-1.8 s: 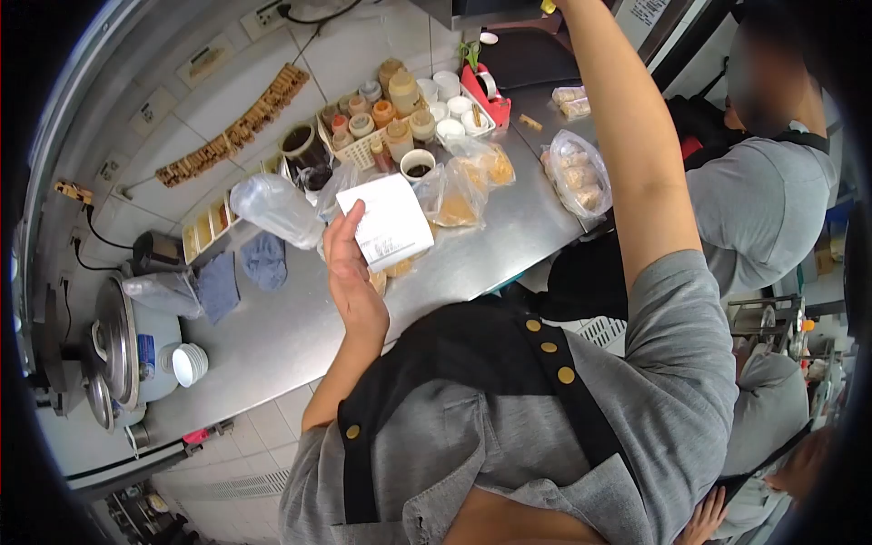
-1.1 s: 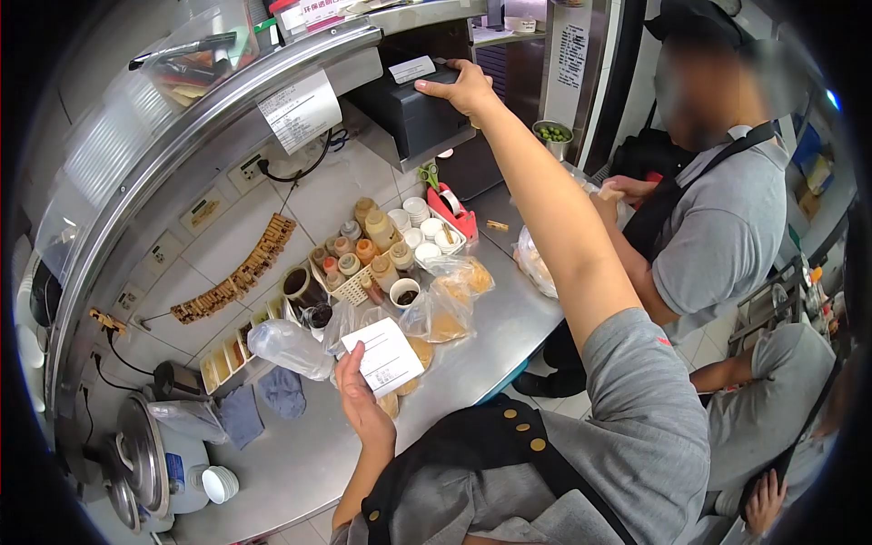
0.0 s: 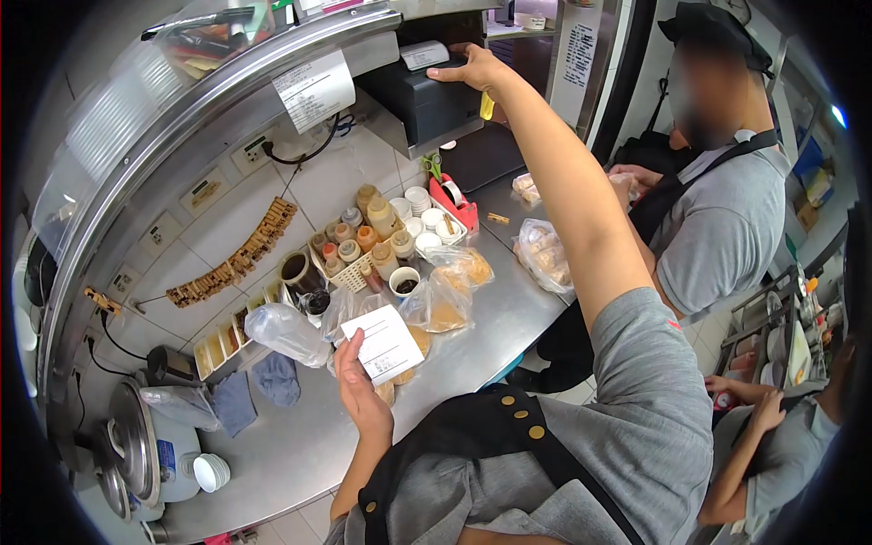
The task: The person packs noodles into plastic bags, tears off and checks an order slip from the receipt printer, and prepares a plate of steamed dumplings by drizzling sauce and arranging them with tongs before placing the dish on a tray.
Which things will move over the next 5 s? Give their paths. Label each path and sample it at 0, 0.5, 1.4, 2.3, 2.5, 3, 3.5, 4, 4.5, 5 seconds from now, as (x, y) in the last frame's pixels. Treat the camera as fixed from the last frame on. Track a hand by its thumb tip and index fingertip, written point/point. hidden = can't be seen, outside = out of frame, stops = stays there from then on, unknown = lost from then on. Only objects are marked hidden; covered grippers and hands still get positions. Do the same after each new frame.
white paper order slip: (383, 343) (341, 381) (297, 540) hidden hidden hidden hidden hidden hidden hidden
white printed receipt: (424, 54) (454, 50) (170, 200) hidden hidden hidden hidden hidden hidden hidden
left hand: (345, 374)/(358, 333) (306, 413)/(319, 372) outside unknown
right hand: (426, 78)/(454, 49) (442, 70)/(460, 53) (191, 234)/(199, 189) unknown

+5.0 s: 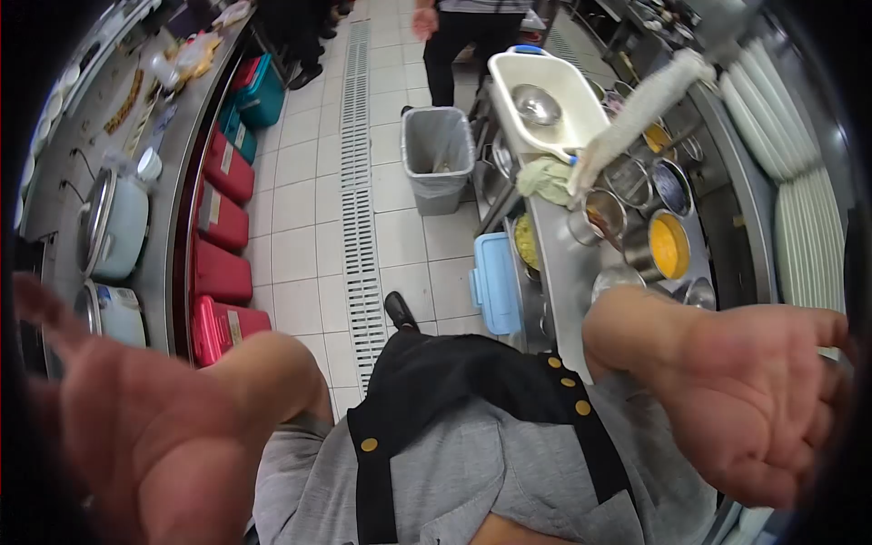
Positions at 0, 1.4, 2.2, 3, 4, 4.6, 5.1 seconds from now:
small plastic bag of yellow noodles: hidden (195, 23) (191, 23) (199, 3) (211, 24) (215, 23) (197, 10)
left hand: (171, 502)/(136, 476) (245, 91)/(239, 91) (189, 54)/(188, 53) (205, 30)/(202, 30) (224, 46)/(223, 48) (223, 37)/(219, 33) (204, 28)/(207, 32)

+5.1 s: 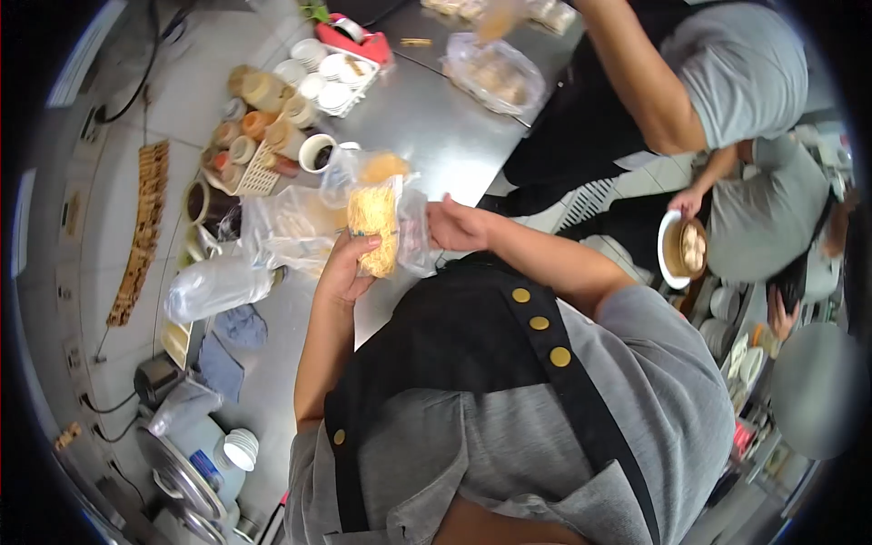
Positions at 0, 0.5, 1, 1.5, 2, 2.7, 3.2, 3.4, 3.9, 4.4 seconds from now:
small plastic bag of yellow noodles: (377, 228) (379, 158) (501, 73) hidden hidden hidden hidden hidden hidden hidden
white plate with bamboo dumpling steamer: (683, 248) (683, 248) (683, 248) (683, 248) (683, 248) (462, 148) (452, 137) (454, 140) (449, 162) (436, 186)
squeeze bottle of dark sauce: (304, 114) (304, 114) (304, 114) (304, 114) (304, 114) (304, 114) (304, 114) (314, 112) (271, 102) (329, 146)
steamed dumpling: hidden hidden hidden (569, 162) (569, 162) (452, 125) (436, 114) (437, 115) (429, 143) (407, 174)
steamed dumpling: hidden hidden hidden (587, 163) (587, 163) (479, 128) (469, 112) (470, 114) (468, 138) (449, 161)
steamed dumpling: hidden hidden hidden (589, 184) (589, 184) (482, 154) (474, 144) (474, 148) (474, 177) (459, 202)
left hand: (380, 237)/(386, 209) (406, 201)/(386, 158) (399, 233)/(395, 202) (463, 215)/(464, 198) (450, 171)/(441, 161) (419, 181)/(401, 157) (315, 111)/(276, 102) (326, 116)/(288, 105) (301, 92)/(256, 88) (333, 172)/(332, 106)
right hand: (435, 190)/(398, 208) (394, 156)/(386, 158) (503, 62)/(515, 73) (594, 89)/(602, 84) (517, 191)/(516, 191) (496, 169)/(499, 149) (493, 157)/(496, 131) (496, 161)/(502, 132) (500, 181)/(507, 144) (492, 202)/(496, 160)

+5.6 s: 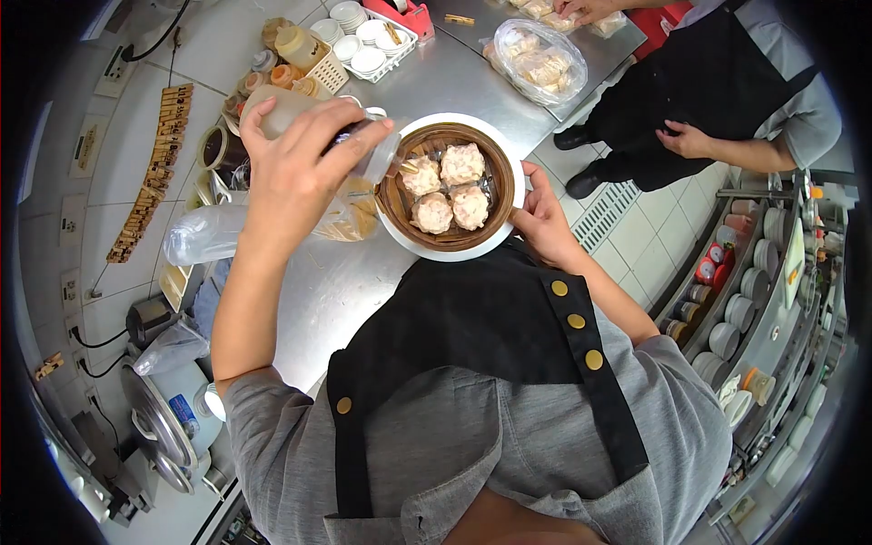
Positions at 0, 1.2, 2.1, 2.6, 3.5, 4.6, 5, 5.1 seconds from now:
white plate with bamboo dumpling steamer: (450, 187) (437, 183) (469, 153) (468, 185) (446, 188) stops
squeeze bottle of dark sauce: (320, 132) (327, 136) (330, 52) (338, 74) stops
metal tongs: hidden hidden hidden hidden hidden (399, 200) (403, 173) (411, 166)
steamed dumpling: (420, 174) (411, 168) (449, 130) (452, 173) (432, 178) stops
steamed dumpling: (462, 163) (447, 156) (490, 132) (480, 169) (459, 172) (450, 166) stops
steamed dumpling: (470, 207) (456, 197) (491, 170) (485, 195) (467, 196) (458, 191) stops
left hand: (350, 156)/(387, 124) (351, 169)/(387, 136) (341, 62)/(320, 35) (264, 78)/(252, 71) (214, 216)/(201, 218) (376, 227)/(372, 194) (380, 187)/(396, 155) (381, 184)/(400, 154)
right hand: (502, 207)/(509, 166) (489, 201)/(495, 162) (515, 181)/(529, 150) (506, 203)/(511, 175) (491, 194)/(492, 170) (507, 179)/(499, 162) (531, 171)/(521, 155) (532, 165)/(523, 151)

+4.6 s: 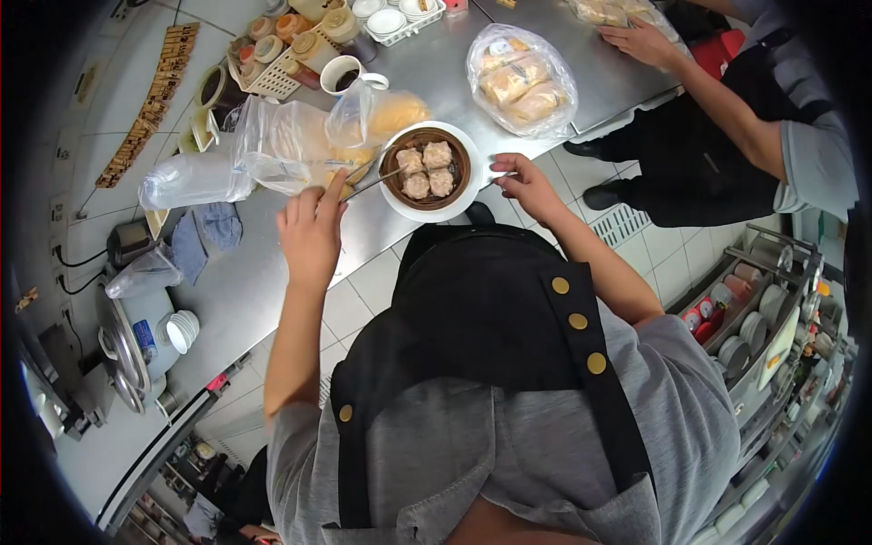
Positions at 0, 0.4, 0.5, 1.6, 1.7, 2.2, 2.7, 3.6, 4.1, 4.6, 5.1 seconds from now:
metal tongs: (365, 184) (375, 156) (383, 151) (394, 155) (398, 156) (393, 155) (368, 152) (388, 152) (410, 145) (423, 151) (380, 138)
steamed dumpling: (410, 161) (410, 161) (410, 161) (415, 161) (414, 162) (412, 160) (396, 146) (414, 154) stops
steamed dumpling: (437, 154) (437, 154) (437, 154) (437, 154) (437, 154) (437, 154) (437, 154) (437, 154) (437, 154) (439, 152) (402, 120)
left hand: (336, 207)/(336, 173) (346, 167)/(370, 135) (345, 166)/(372, 136) (354, 160)/(382, 129) (364, 160)/(391, 131) (366, 162)/(385, 138) (338, 168)/(347, 143) (359, 163)/(372, 137) (377, 158)/(392, 125) (393, 160)/(402, 140) (361, 159)/(370, 149)
right hand: (498, 181)/(495, 160) (527, 180)/(522, 159) (528, 174)/(523, 156) (538, 157)/(529, 138) (550, 165)/(542, 148) (546, 174)/(540, 158) (541, 176)/(535, 160) (558, 173)/(555, 162) (584, 253)/(583, 255) (581, 233)/(581, 232) (584, 238)/(583, 237)

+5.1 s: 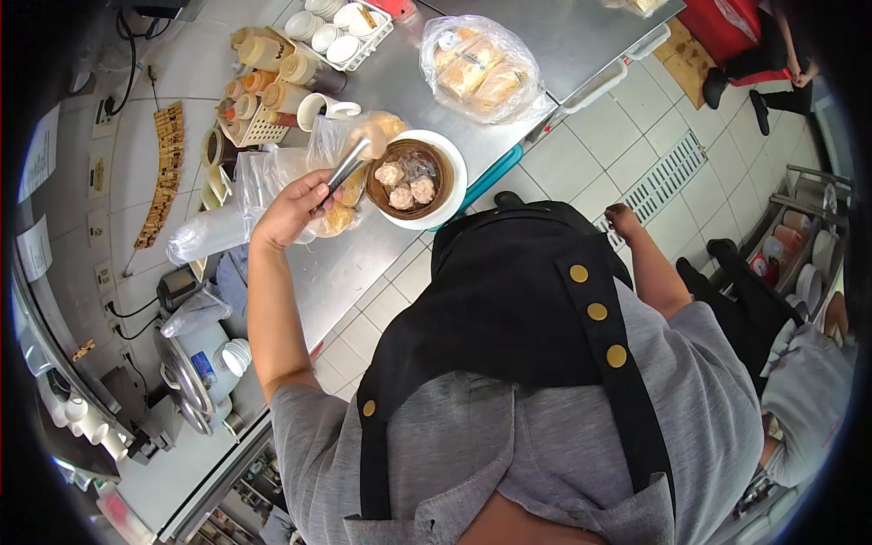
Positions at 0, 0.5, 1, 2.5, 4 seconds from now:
metal tongs: (346, 166) (381, 168) (379, 170) (359, 194) (377, 211)
steamed dumpling: (368, 142) (410, 158) stops
steamed dumpling: (422, 189) (422, 189) (422, 189) (392, 172) (424, 185)
left hand: (331, 190)/(341, 178) (353, 184)/(357, 164) (349, 189)/(355, 160) (340, 212)/(354, 201) (367, 228)/(359, 209)

